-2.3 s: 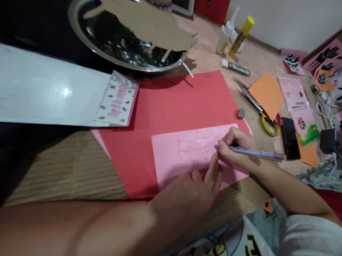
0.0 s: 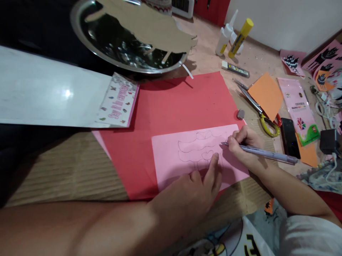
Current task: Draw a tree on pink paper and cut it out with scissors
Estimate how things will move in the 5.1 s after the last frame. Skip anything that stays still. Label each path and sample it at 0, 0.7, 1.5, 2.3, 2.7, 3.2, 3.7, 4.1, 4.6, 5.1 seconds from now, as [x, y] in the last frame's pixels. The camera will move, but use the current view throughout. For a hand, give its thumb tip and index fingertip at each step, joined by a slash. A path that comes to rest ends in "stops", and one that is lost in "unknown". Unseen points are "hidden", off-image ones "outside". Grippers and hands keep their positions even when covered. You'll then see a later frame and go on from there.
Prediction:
pink paper with drawing: [197, 155] [196, 155] [199, 155] [205, 160] [205, 160] [206, 152] [240, 126] [232, 121] [217, 135] [212, 130]
purple mechanical pencil: [259, 152] [252, 151] [271, 145] [271, 133] [263, 133] [259, 137] [257, 127] [268, 121] [268, 132] [274, 130]
left hand: [204, 186]/[219, 170] [204, 187]/[220, 169] [205, 191]/[219, 176] [168, 126]/[158, 119] [173, 134]/[172, 118] [169, 130]/[169, 128] [151, 112]/[159, 101] [179, 137]/[180, 120] [184, 137]/[174, 134] [176, 134]/[171, 136]
right hand: [225, 139]/[239, 146] [221, 140]/[232, 147] [241, 125]/[249, 134] [255, 114]/[246, 115] [250, 117]/[241, 116] [243, 120]/[238, 114] [264, 108]/[261, 112] [268, 106]/[265, 108] [263, 115]/[256, 114] [268, 112]/[255, 112]

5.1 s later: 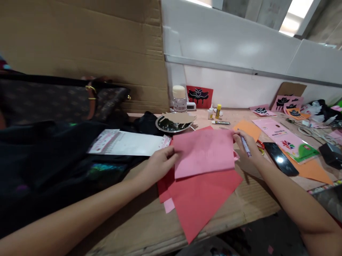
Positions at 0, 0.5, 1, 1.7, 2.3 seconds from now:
pink paper with drawing: [204, 151] [204, 162] [203, 156] stops
purple mechanical pencil: [245, 144] [229, 151] [245, 139] [244, 139] [243, 144]
right hand: [233, 135]/[230, 138] [223, 147]/[227, 146] [237, 134]/[239, 136] [232, 133]/[237, 138] [230, 139]/[239, 137]

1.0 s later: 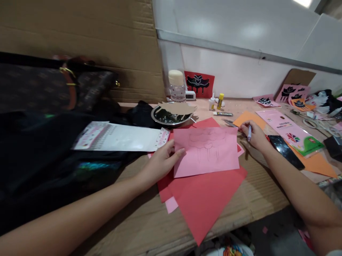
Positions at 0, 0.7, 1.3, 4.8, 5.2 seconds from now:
pink paper with drawing: [206, 151] [205, 154] [206, 154] [207, 158] [207, 158]
long white sticker package: [122, 137] [122, 137] [122, 137] [133, 139] [130, 123]
left hand: [186, 149]/[184, 149] [188, 150]/[184, 149] [187, 151]/[184, 150] [110, 129]/[105, 127] [82, 119]/[81, 121]
right hand: [241, 127]/[243, 128] [238, 126]/[243, 131] [235, 132]/[245, 130] unknown

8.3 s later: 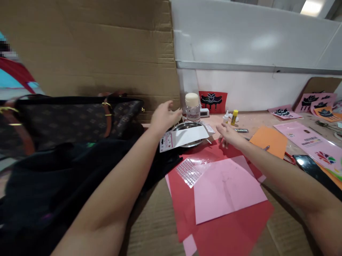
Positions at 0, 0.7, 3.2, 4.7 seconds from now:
clear water bottle: [193, 112] [200, 88] [229, 215] outside
cream bottle lid: [192, 100] [181, 58] [232, 193] outside
left hand: [179, 111]/[173, 102] [203, 80]/[192, 70] [184, 132]/[184, 117] outside
right hand: [213, 126]/[217, 124] [260, 174]/[252, 158] outside/[217, 196] outside

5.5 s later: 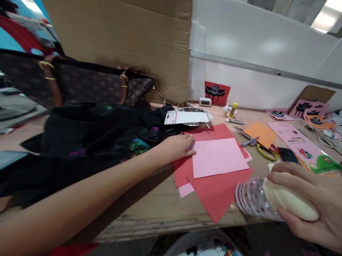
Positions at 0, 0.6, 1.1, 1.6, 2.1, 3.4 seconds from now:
clear rhinestone sheet: [191, 145] [190, 146] [191, 113] [194, 109] hidden hidden
clear water bottle: [254, 197] [252, 192] [253, 192] [253, 192] outside outside
cream bottle lid: [289, 199] [279, 182] [279, 181] [278, 181] outside outside
left hand: [196, 153]/[193, 144] [197, 151]/[195, 138] [193, 123]/[194, 116] [193, 114]/[196, 109] outside/[250, 225] outside/[250, 239]
right hand: [282, 200]/[268, 182] [268, 182]/[259, 164] [269, 182]/[259, 166] [267, 182]/[260, 165] outside/[244, 233] outside/[248, 246]

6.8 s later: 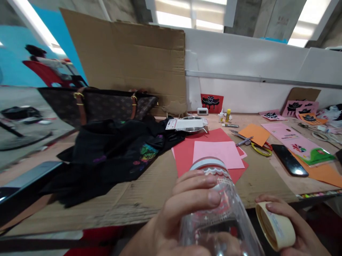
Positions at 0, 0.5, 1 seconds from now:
right hand: outside/[267, 209] [280, 255]/[264, 209] [277, 251]/[276, 219]

